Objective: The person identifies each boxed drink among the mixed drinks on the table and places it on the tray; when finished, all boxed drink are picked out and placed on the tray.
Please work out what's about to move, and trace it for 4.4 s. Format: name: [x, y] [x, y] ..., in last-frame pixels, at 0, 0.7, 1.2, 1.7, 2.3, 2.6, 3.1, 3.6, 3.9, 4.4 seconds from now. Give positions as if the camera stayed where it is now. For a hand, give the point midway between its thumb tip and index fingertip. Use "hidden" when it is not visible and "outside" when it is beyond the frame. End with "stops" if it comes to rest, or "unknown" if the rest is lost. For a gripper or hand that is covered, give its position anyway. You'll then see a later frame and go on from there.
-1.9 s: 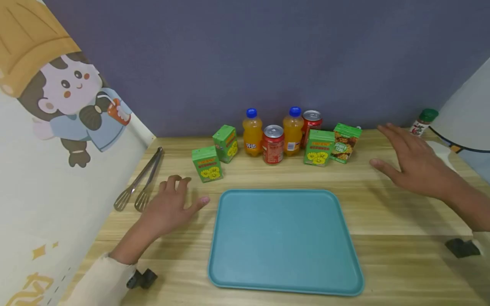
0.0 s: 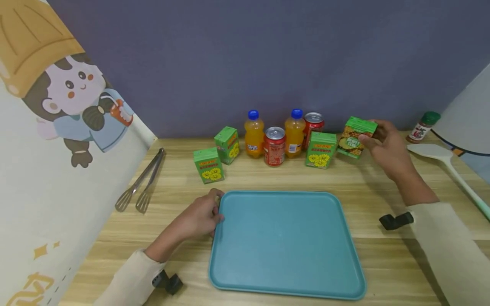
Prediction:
green drink carton with brown picture: [356, 138] [361, 121] [306, 157] [261, 199] [236, 232] [233, 238] stops
right hand: [370, 127] [377, 110] [317, 144] [268, 188] [243, 226] [240, 238] [238, 241] [264, 195] [325, 134] [335, 137]

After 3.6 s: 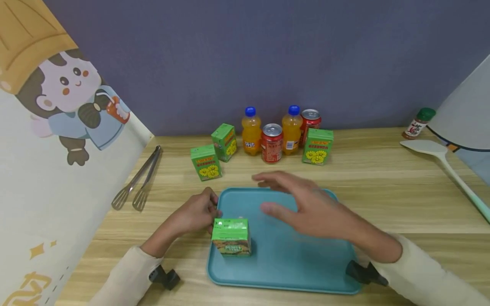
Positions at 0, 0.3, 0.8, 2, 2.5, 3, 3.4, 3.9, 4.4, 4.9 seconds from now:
green drink carton with yellow flowers: [318, 147] [318, 147] [318, 147] [317, 142] [300, 144] [269, 169] [250, 191] [243, 202] stops
right hand: [261, 190] [321, 130] [332, 134] [329, 135] [311, 139] [279, 166] [260, 188] [252, 200] [250, 199] [249, 151]

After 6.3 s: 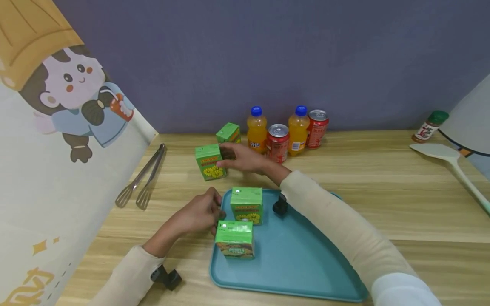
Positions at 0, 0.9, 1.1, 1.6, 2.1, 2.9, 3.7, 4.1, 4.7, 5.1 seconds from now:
green drink carton with yellow flowers: [211, 162] [235, 138] [248, 139] [281, 160] [294, 197] [284, 233] stops
right hand: [215, 156] [243, 132] [257, 134] [292, 157] [303, 196] [292, 235] [288, 168] [264, 131] [237, 122] [233, 127]

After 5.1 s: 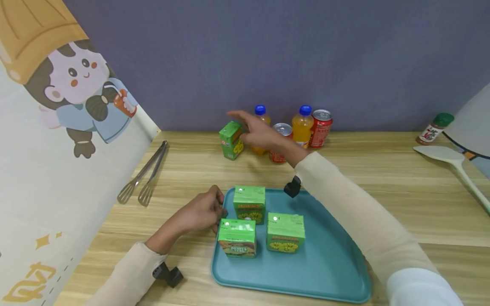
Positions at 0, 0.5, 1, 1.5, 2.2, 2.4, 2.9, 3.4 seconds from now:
green drink carton with yellow flowers: [232, 139] [231, 141] [231, 144] [232, 146] [230, 142] [232, 140] [262, 153] [289, 186]
right hand: [236, 125] [235, 131] [235, 133] [237, 140] [234, 137] [236, 136] [264, 151] [291, 185]

